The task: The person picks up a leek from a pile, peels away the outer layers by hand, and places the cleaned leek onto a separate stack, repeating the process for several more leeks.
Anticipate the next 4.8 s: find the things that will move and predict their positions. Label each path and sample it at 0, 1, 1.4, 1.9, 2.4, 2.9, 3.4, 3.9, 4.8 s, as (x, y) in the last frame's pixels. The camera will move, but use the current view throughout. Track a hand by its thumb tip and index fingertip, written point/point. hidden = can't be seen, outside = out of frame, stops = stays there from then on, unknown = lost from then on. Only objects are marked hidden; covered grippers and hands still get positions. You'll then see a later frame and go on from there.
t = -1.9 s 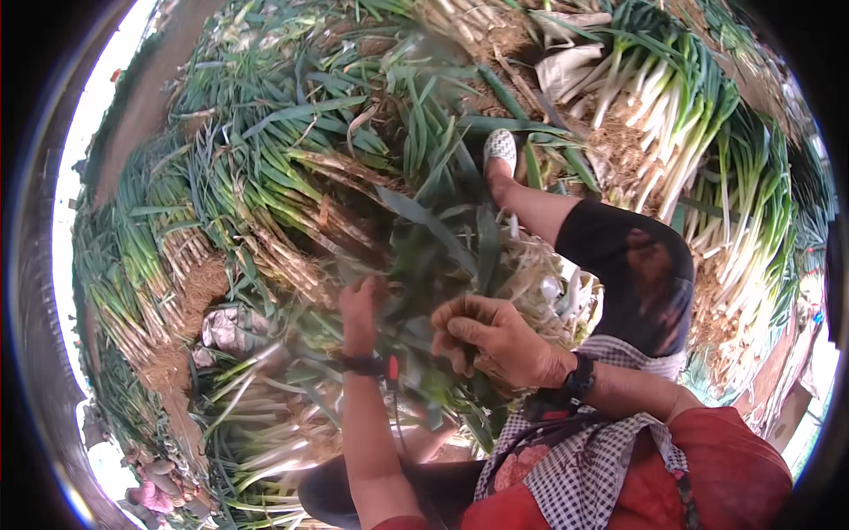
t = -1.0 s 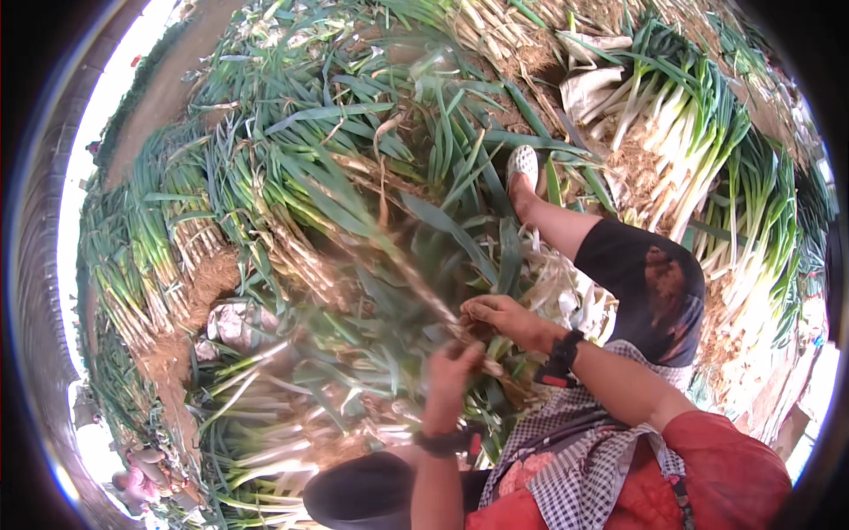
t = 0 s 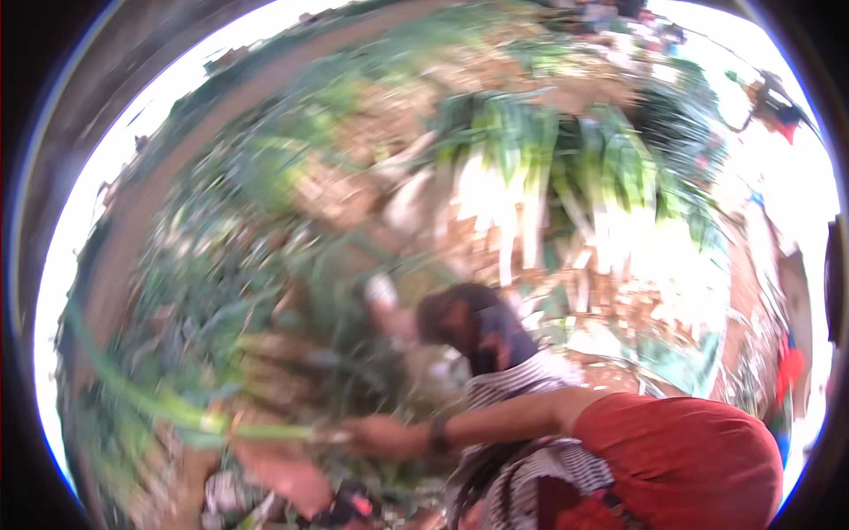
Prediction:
leek with green leaves and white stalk: (272, 432) (275, 427) (262, 437) (267, 478) (271, 468) (279, 466) (305, 483) (320, 474) (315, 469)
left hand: (234, 441)/(230, 414) (253, 428)/(258, 406) (316, 456)/(311, 450) (252, 493)/(241, 495) (265, 487)/(263, 492) (224, 493)/(229, 472) (281, 484)/(291, 467) (323, 475)/(305, 473) (299, 475)/(295, 450)
right hand: (348, 451)/(335, 433) (359, 448)/(362, 466) (330, 455)/(334, 463) (336, 483)/(322, 472) (340, 463)/(332, 453) (363, 464)/(346, 454) (276, 478)/(272, 476) (272, 441)/(272, 447) (318, 469)/(327, 472)

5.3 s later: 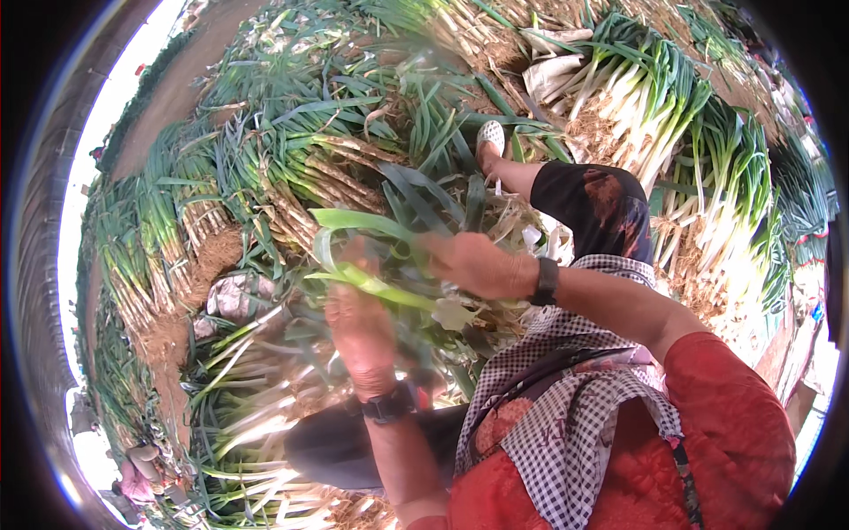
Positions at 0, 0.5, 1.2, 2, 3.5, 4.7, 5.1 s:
leek with green leaves and white stalk: (387, 291) (405, 274) (307, 287) (332, 280) (329, 336) hidden hidden
left hand: (343, 282)/(349, 255) (389, 264)/(388, 241) (241, 297)/(251, 256) (296, 271)/(301, 251) (246, 327)/(251, 315) (359, 246)/(360, 244) (362, 229)/(363, 235)
right hand: (431, 260)/(426, 243) (454, 308)/(457, 298) (390, 295)/(377, 271) (396, 288)/(400, 276) (423, 312)/(426, 317) (739, 212)/(752, 207) (661, 151)/(659, 151)

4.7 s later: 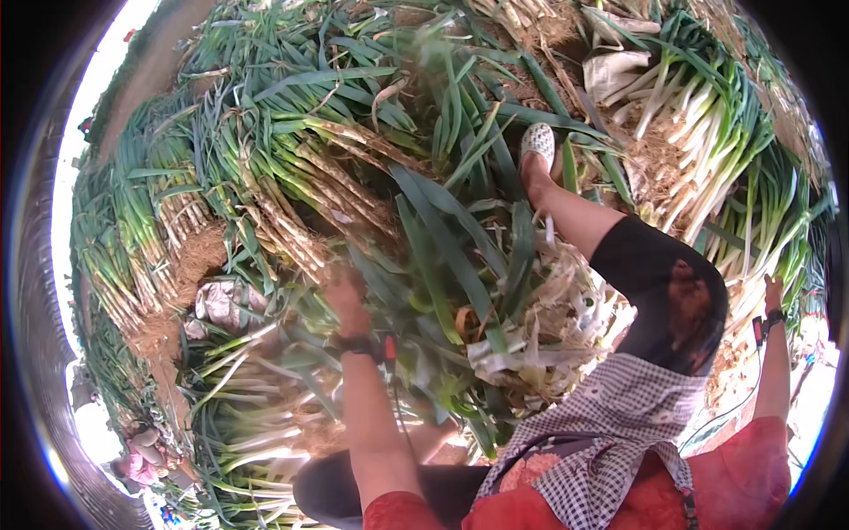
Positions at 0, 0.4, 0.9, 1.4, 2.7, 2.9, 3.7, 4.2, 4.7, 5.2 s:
thick leek with broad green leaves: hidden (299, 236) (399, 300) (436, 370) (334, 400) (353, 482) (352, 500) (374, 509) (366, 452) (397, 498)
left hand: (341, 276)/(341, 272) (344, 255)/(345, 260) (479, 338)/(484, 330) (375, 369)/(400, 357) (416, 394)/(399, 375) outside/(275, 478) (322, 525)/(291, 472) outside/(354, 510) (348, 498)/(323, 495) (401, 520)/(364, 526)
right hand: (754, 263)/(766, 259) (709, 207)/(704, 202) (485, 296)/(483, 297) (510, 419)/(486, 371) (406, 479)/(393, 466) (385, 476)/(379, 461) (450, 380)/(446, 360) (448, 493)/(448, 476) (473, 449)/(462, 445) (444, 478)/(443, 455)

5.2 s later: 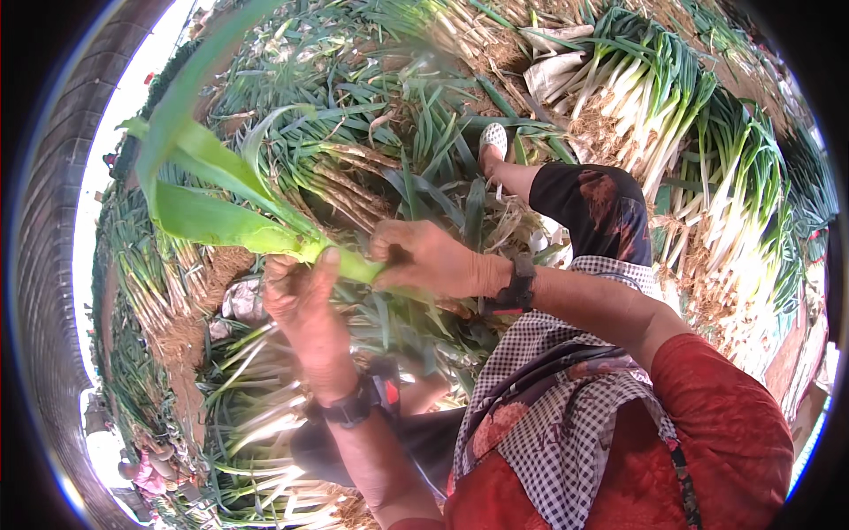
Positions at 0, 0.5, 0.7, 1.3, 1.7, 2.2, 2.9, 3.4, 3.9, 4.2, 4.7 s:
thick leek with broad green leaves: (338, 261) (319, 248) (330, 262) (332, 266) (344, 280) (349, 277) (347, 279) (253, 349) (267, 330) (257, 356) (251, 372)
left hand: (331, 254)/(309, 241) (334, 242)/(314, 234) (317, 247)/(299, 239) (323, 236)/(308, 234) (321, 243)/(322, 245) (333, 278)/(352, 266) (341, 289)/(362, 279) (190, 351)/(207, 337) (206, 328)/(218, 296) (188, 368)/(195, 353) (189, 399)/(193, 375)
right hand: (383, 289)/(380, 261) (383, 308)/(363, 294) (424, 326)/(408, 318) (396, 307)/(367, 290) (455, 332)/(453, 326) (426, 292)/(415, 284) (446, 316)/(432, 303) (493, 299)/(492, 295) (337, 355)/(338, 346) (415, 323)/(423, 319) (473, 286)/(468, 278)

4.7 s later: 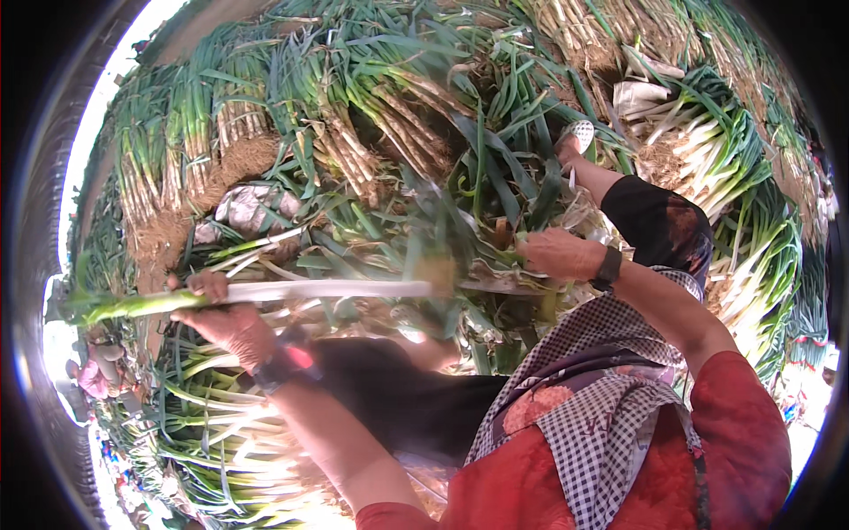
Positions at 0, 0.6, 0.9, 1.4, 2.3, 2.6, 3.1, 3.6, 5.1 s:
thick leek with broad green leaves: (252, 291) (281, 237) (296, 228) (289, 253) (425, 203) (742, 177) (767, 280) hidden hidden
left hand: (161, 312)/(175, 280) (210, 241)/(227, 201) (223, 224)/(248, 181) (186, 263)/(200, 226) (258, 159)/(283, 138) (533, 120)/(532, 125) (387, 209)/(385, 201) (424, 204)/(420, 189) (455, 162)/(445, 156)
right hand: (530, 263)/(525, 253) (373, 265)/(377, 252) (396, 241)/(399, 240) (530, 257)/(529, 250) (551, 260)/(539, 222) (735, 222)/(731, 205) (751, 266)/(746, 272) (778, 318)/(780, 323) (593, 169)/(586, 176)

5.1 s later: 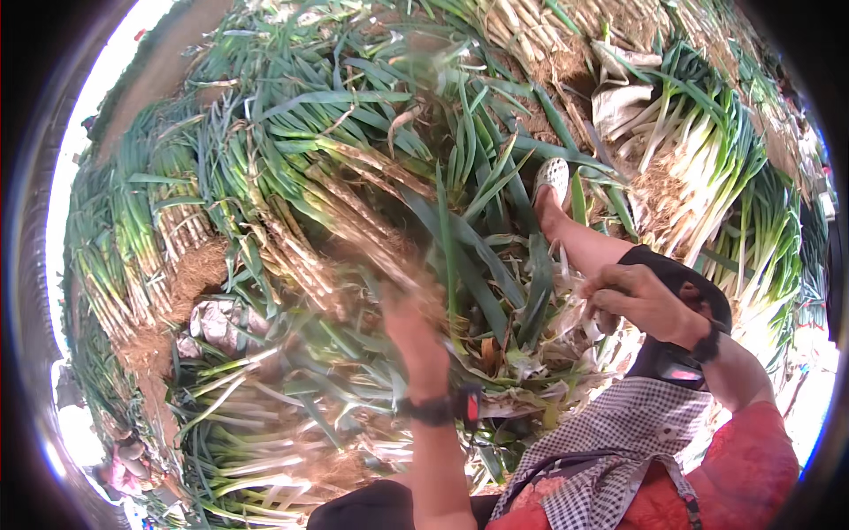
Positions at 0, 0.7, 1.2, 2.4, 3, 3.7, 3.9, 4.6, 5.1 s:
slender leek with long green leaves: (378, 254) (442, 366) (346, 455) (405, 437) (416, 442) (404, 403) (385, 408) (406, 471) (412, 447)
left hand: (418, 290)/(404, 276) (424, 392)/(452, 376) (266, 461)/(252, 411) (372, 462)/(343, 437) (381, 432)/(364, 427) (435, 410)/(422, 395) (381, 431)/(369, 416) (396, 467)/(371, 446) (436, 473)/(426, 442)
right hand: (599, 296)/(588, 296) (499, 405)/(492, 392) (467, 454)/(451, 425) (503, 436)/(485, 430) (481, 441)/(479, 433) (508, 400)/(501, 391) (522, 380)/(515, 371) (476, 466)/(476, 452) (480, 403)/(480, 396)

